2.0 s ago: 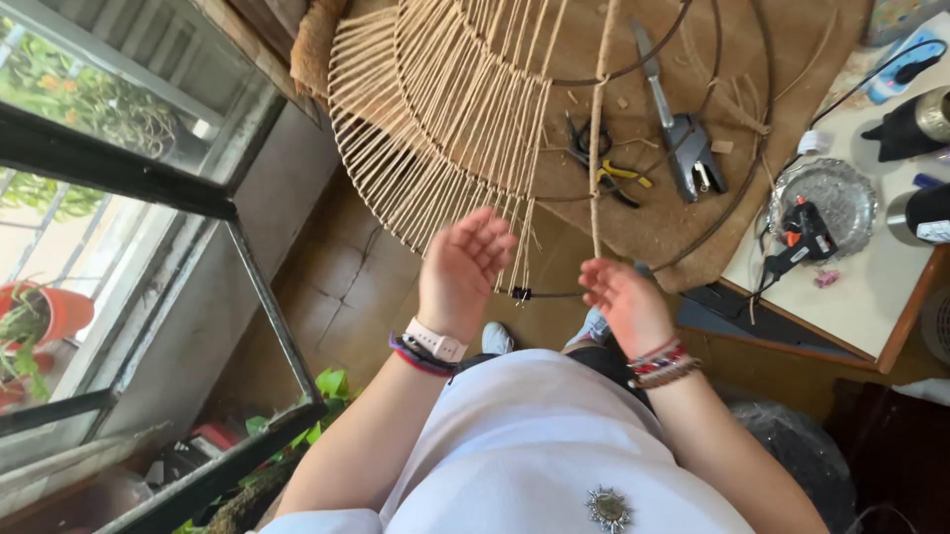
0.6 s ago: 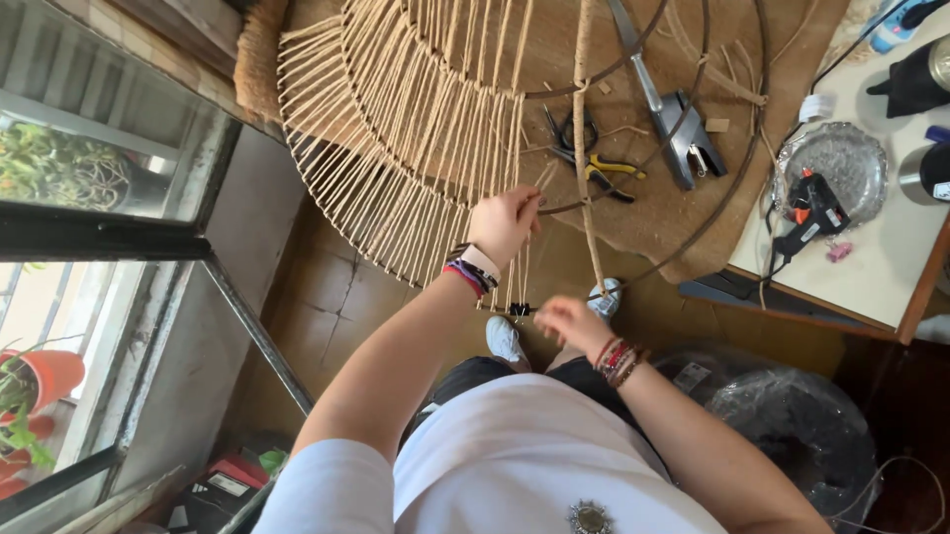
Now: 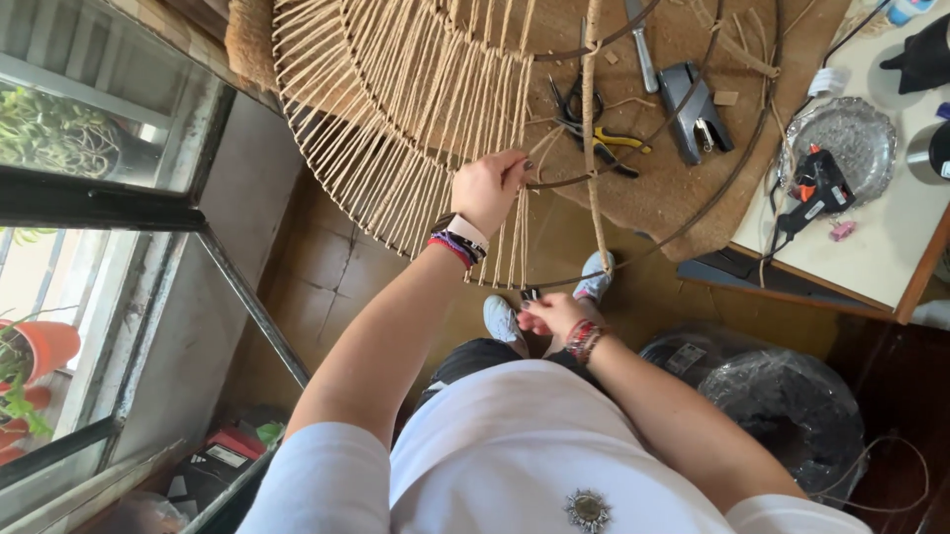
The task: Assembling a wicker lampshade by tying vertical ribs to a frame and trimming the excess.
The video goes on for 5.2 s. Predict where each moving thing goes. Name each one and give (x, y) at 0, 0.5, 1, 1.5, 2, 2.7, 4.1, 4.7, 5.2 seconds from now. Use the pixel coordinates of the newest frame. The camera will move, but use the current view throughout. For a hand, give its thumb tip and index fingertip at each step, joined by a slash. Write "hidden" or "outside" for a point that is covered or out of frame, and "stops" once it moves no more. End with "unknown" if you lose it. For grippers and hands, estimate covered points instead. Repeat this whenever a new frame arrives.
small black binder clip: (530, 295) (673, 183) (658, 161) stops
long tan wicker cord: (540, 145) (545, 141) (535, 169) (518, 262) (551, 211) (578, 239) (537, 5) (578, 125) (570, 233)
left hand: (525, 166)/(527, 161) (521, 163)/(524, 158) (522, 178)/(523, 186) (519, 266)/(510, 260) (532, 292)/(520, 265) (511, 277)/(520, 243) (548, 41)/(549, 54) (548, 115)/(560, 135) (538, 216)/(525, 202)
right hand: (522, 303)/(525, 307) (665, 186)/(658, 190) (584, 205)/(572, 207) (559, 305)/(539, 297) (579, 254)/(562, 252) (608, 300)/(587, 292) outside (633, 16)/(628, 39) (597, 155)/(573, 187)

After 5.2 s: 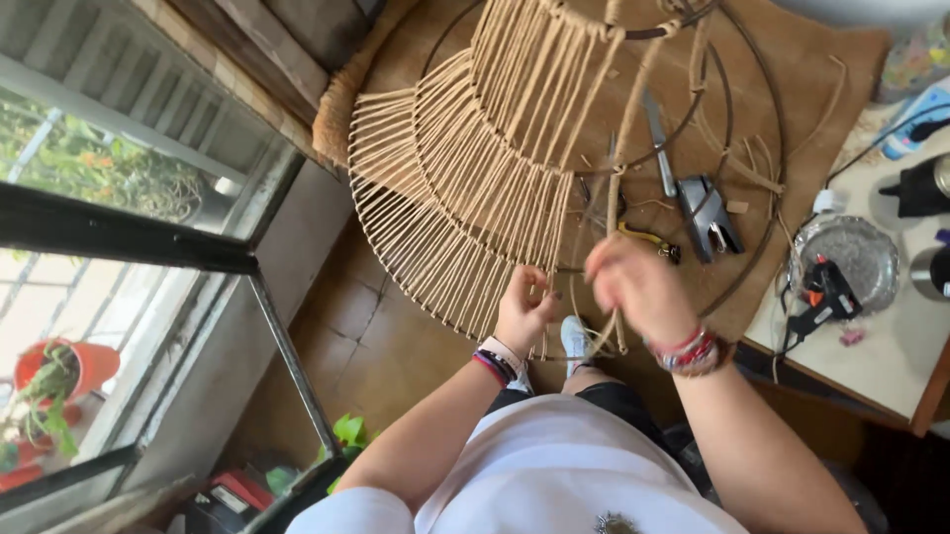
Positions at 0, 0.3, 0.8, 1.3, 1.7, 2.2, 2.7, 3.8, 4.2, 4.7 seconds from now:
long tan wicker cord: (582, 314) (581, 320) (584, 297) (630, 218) (573, 191) (588, 164) (637, 26) (596, 157) (678, 132) (601, 142)
left hand: (556, 295)/(545, 281) (576, 308)/(549, 297) (547, 303)/(529, 258) (556, 284)/(559, 232) (615, 237)/(588, 200) outside outside/(643, 18) (589, 204)/(580, 191) (611, 215)/(588, 176) (567, 203)/(595, 149)
right hand: (607, 253)/(587, 277) (599, 318)/(580, 284) (609, 302)/(593, 290) (649, 115)/(642, 112) (576, 115)/(558, 109) (642, 12)/(648, 32) outside (625, 239)/(600, 227) (683, 193)/(639, 147) (637, 274)/(631, 286)

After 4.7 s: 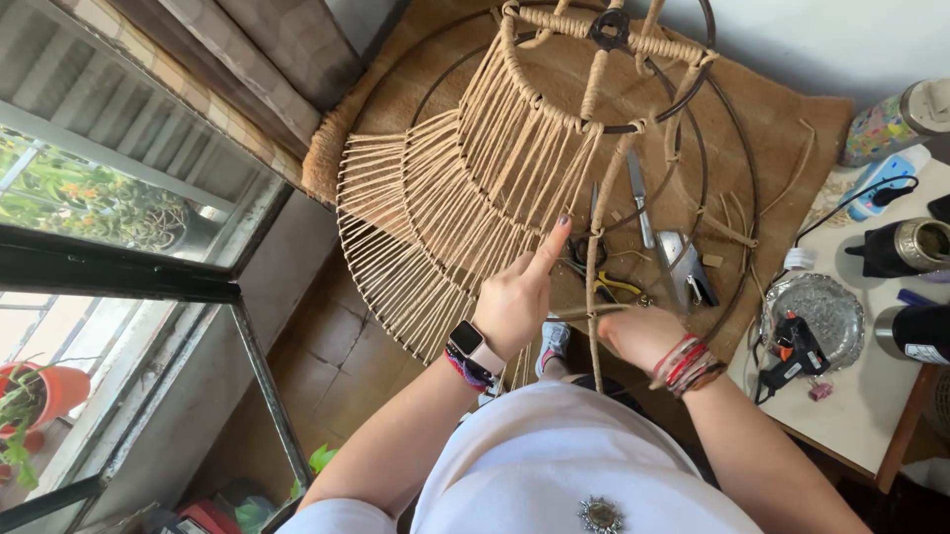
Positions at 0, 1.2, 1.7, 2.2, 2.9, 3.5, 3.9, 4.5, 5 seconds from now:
long tan wicker cord: (576, 208) (597, 153) (612, 125) (694, 66) (579, 253) (644, 204) (627, 246) (628, 266) (583, 294)
left hand: (540, 272)/(566, 227) (570, 222)/(575, 178) (618, 85)/(606, 83) (657, 159)/(646, 172) (563, 262)/(589, 265) (563, 265)/(565, 271) (554, 255)/(568, 253) (555, 263)/(575, 278) (559, 256)/(579, 278)
right hand: (611, 331)/(605, 341) (626, 168)/(622, 159) (603, 90)/(607, 78) (610, 134)/(612, 99) (580, 338)/(583, 342) (644, 243)/(602, 256) (610, 367)/(611, 378) (692, 178)/(656, 160) (576, 381)/(594, 377)

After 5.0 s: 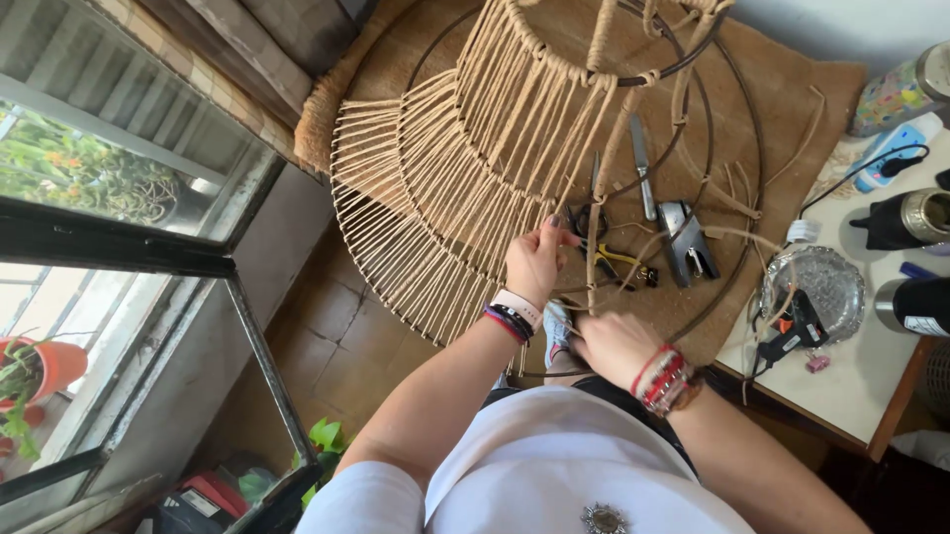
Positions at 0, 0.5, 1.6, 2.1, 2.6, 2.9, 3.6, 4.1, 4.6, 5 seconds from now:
long tan wicker cord: (582, 260) (567, 216) (575, 203) (577, 216) (627, 234) (556, 298) (584, 365) (589, 343) (583, 326) (560, 284)
left hand: (558, 220)/(578, 244) (553, 219)/(571, 244) (599, 251)/(593, 211) (548, 230)/(581, 229) (543, 263)/(562, 269) (550, 312)/(557, 330) (548, 296)/(539, 309) (540, 292)/(549, 294) (559, 308)/(552, 297) (546, 329)/(539, 312)
right hand: (573, 348)/(591, 344) (558, 210)/(564, 200) (589, 212)/(570, 187) (597, 228)/(579, 232) (661, 273)/(634, 257) (580, 361)/(580, 363) (602, 355)/(593, 348) (576, 290)/(565, 281) (540, 285)/(546, 300) (572, 268)/(567, 261)

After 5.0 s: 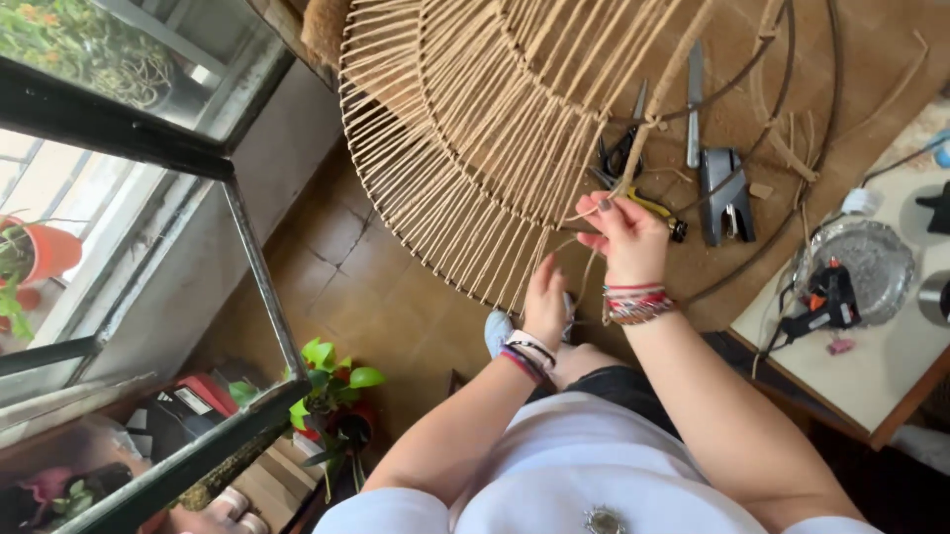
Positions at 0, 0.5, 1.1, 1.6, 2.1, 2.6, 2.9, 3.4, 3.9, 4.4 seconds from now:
long tan wicker cord: (582, 223) (725, 249) (590, 328) (586, 420) (546, 300) (563, 370) (549, 350) (540, 305) (564, 240) (605, 196)
left hand: (558, 272)/(552, 253) (554, 267)/(564, 265) (533, 330)/(540, 332) (531, 327)/(539, 338) (530, 306)/(529, 301) (536, 335)/(546, 329) (527, 332)/(536, 343) (528, 283)/(525, 287) (563, 267)/(564, 261) (584, 225)/(580, 228)
right hand: (602, 202)/(596, 194) (689, 327)/(660, 327) (614, 382)/(615, 378) (572, 353)/(571, 351) (540, 303)/(541, 297) (568, 418)/(554, 419) (585, 349)/(572, 349) (539, 314)/(538, 310) (569, 239)/(564, 239) (582, 239)/(568, 240)

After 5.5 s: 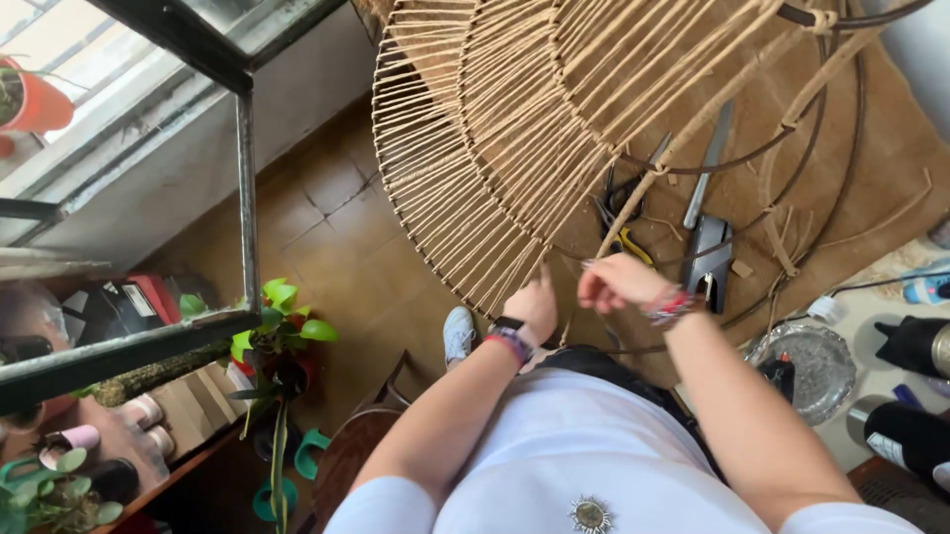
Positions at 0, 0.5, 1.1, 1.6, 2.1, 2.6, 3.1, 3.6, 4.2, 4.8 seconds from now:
small black binder clip: (656, 279) (656, 279) (656, 279) (656, 279) (656, 279) (656, 279) (675, 300) (557, 297) (550, 269) (562, 267)
long tan wicker cord: (561, 255) (564, 248) (641, 138) (664, 143) (593, 243) (616, 270) (586, 264) (581, 258) stops
left hand: (542, 302)/(543, 263) (566, 286)/(564, 245) (640, 157)/(642, 144) (645, 140)/(641, 148) (602, 248)/(591, 248) (618, 250)/(616, 247) (599, 250)/(589, 254) (587, 244)/(582, 249) stops
right hand: (588, 265)/(581, 294) (560, 237)/(548, 234) (641, 134)/(643, 138) (687, 123)/(687, 118) (685, 174)/(671, 190) (646, 313)/(666, 288) (665, 303)/(694, 296) (568, 305)/(569, 302) (553, 279)/(563, 272) (560, 269)/(574, 264)

